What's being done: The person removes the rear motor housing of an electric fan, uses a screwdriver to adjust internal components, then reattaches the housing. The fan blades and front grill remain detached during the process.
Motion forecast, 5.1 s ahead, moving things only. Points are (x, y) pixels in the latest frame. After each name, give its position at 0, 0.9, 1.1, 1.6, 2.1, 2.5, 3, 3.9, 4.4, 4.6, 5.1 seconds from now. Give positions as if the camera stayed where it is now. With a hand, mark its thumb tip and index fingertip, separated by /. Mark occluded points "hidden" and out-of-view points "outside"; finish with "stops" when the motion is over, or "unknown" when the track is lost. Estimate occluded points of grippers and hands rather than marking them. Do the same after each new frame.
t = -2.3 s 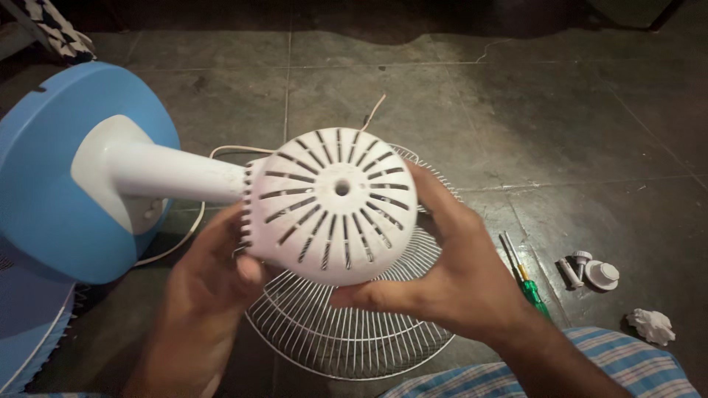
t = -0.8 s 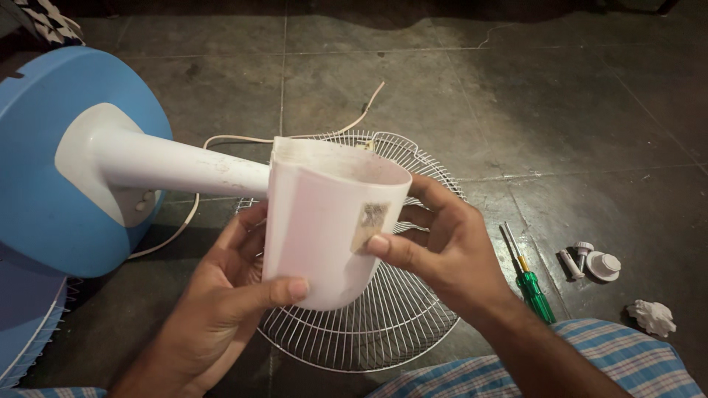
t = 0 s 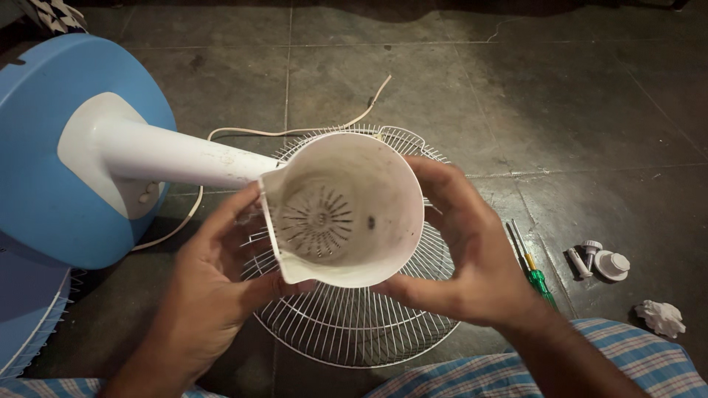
white plastic motor housing: (343, 210) (347, 194) (350, 187) (368, 196) (403, 167) (413, 162) (446, 183) (613, 168) (653, 157) (656, 163) (651, 165)
left hand: (305, 282)/(279, 183) (321, 270)/(264, 168) (351, 278)/(310, 174) (369, 256)/(323, 156) (309, 173)/(350, 162) (326, 173)/(346, 156) (465, 266)/(380, 143) (642, 225)/(553, 120) (647, 192)/(603, 113) (642, 200)/(609, 123) (632, 201)/(604, 131)
right hand: (380, 291)/(391, 163) (405, 275)/(419, 153) (411, 266)/(422, 162) (488, 238)/(441, 155) (481, 202)/(443, 151) (525, 204)/(457, 142) (526, 247)/(488, 132) (687, 210)/(657, 119) (670, 191)/(681, 137) (666, 193)/(692, 141) (661, 196)/outside

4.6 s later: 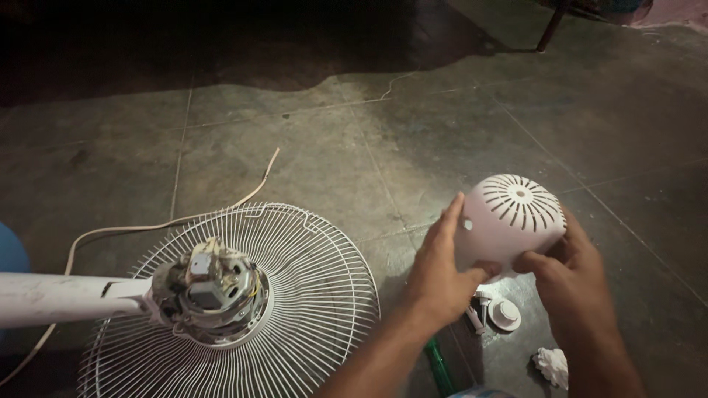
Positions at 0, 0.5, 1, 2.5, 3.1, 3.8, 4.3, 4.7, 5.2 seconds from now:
white plastic motor housing: (509, 223) (510, 222) (487, 228) (480, 233) stops
fan body with blue base, motor and rear grill: (116, 297) (116, 297) (116, 297) (116, 297) (116, 297) (116, 297) (116, 297) (132, 298) (129, 296)
left hand: (496, 271)/(454, 193) (495, 267)/(455, 198) (475, 262)/(444, 203) (462, 288)/(412, 209) (265, 365)/(212, 259) outside (122, 396)/(29, 385) (32, 366)/outside (58, 317)/(39, 322)
right hand: (518, 259)/(531, 201) (520, 256)/(552, 201) (513, 284)/(532, 214) (514, 269)/(574, 254) (507, 242)/(586, 216) (244, 344)/(310, 225) (172, 392)/(243, 255) (164, 370)/(219, 262) (152, 367)/(212, 263)

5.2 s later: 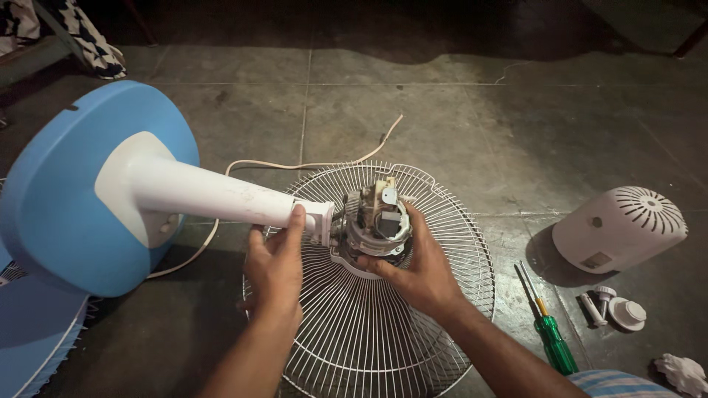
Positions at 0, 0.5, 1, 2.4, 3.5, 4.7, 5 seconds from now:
fan body with blue base, motor and rear grill: (308, 217) (309, 210) (324, 198) (344, 176) (335, 184) (328, 166) (327, 169)
green-handled screwdriver: (544, 320) (544, 320) (544, 320) hidden (501, 289) (408, 295) (394, 295)
left hand: (302, 212)/(267, 217) (301, 195)/(288, 201) (316, 183)/(313, 187) (332, 272)/(305, 236) (372, 243)/(358, 215) (358, 230)/(349, 206) (349, 239)/(347, 209)
right hand: (361, 266)/(398, 200) (354, 262)/(396, 206) (350, 260)/(408, 218) (460, 289)/(518, 245) (498, 288)/(497, 296) unknown

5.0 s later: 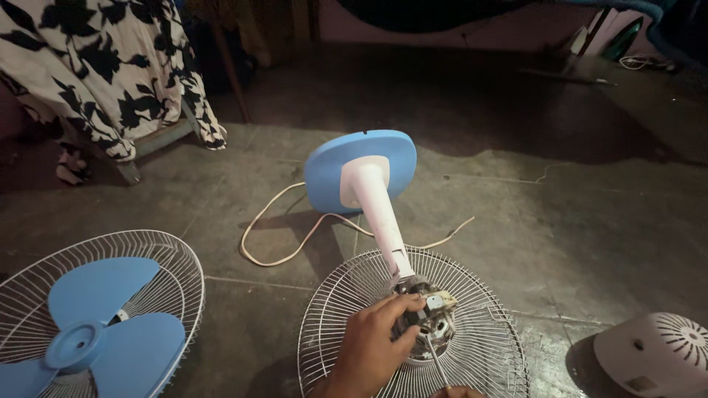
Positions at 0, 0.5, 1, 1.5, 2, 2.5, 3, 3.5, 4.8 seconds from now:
green-handled screwdriver: (444, 379) (442, 364) (465, 396) outside outside outside outside outside (456, 382)
right hand: (448, 374)/(442, 383) (450, 362)/(444, 364) (466, 394)/(457, 376) (465, 370)/(442, 386) (463, 373)/(443, 390) (460, 373)/(439, 391) (459, 371)/(438, 389) (455, 371)/(435, 388) (451, 380)/(440, 379)

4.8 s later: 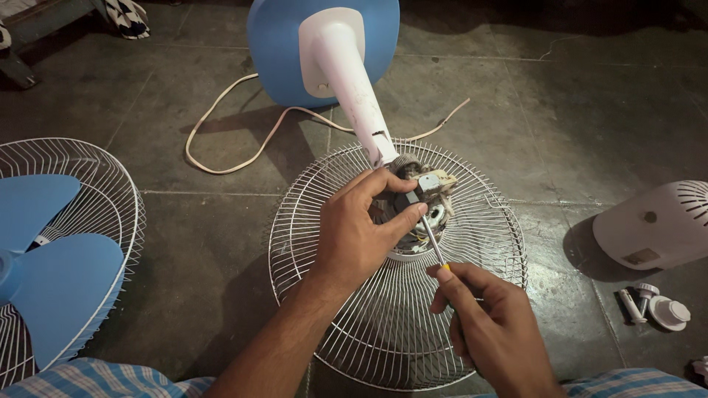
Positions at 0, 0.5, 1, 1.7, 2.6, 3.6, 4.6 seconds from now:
green-handled screwdriver: (448, 274) (453, 280) (449, 282) (454, 296) (451, 269) stops
left hand: (424, 210)/(411, 191) (426, 209)/(411, 188) (423, 211)/(410, 192) (425, 211)/(411, 192) (424, 211)/(406, 185) (425, 206)/(413, 243) (423, 214)/(431, 219)
right hand: (443, 272)/(430, 274) (447, 269)/(435, 274) (444, 270)/(428, 273) (445, 269)/(431, 281) (441, 274)/(442, 266) (443, 273)/(432, 278) (443, 274)/(428, 271)

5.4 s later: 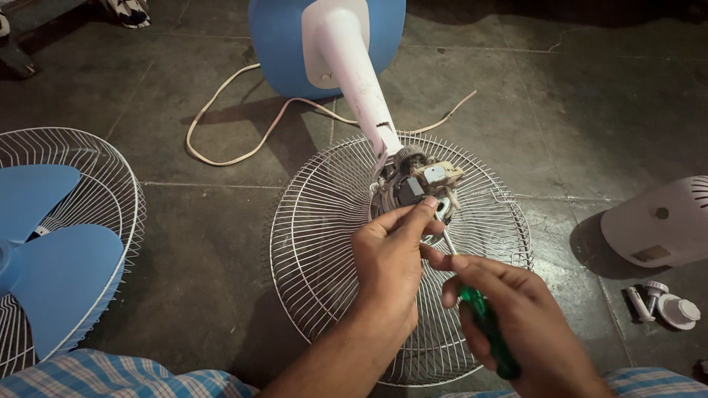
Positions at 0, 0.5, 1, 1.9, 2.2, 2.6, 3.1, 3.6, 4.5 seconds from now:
green-handled screwdriver: (468, 290) (465, 272) (462, 270) (457, 261) (459, 261) (459, 264) (459, 260) (457, 252) (453, 259)
right hand: (462, 261)/(443, 273) (461, 263)/(448, 280) (457, 263)/(448, 291) (457, 268)/(443, 279) (456, 266)/(447, 290) (458, 267)/(444, 283) (459, 268)/(447, 281) (450, 262)/(451, 251) (449, 267)/(443, 285)

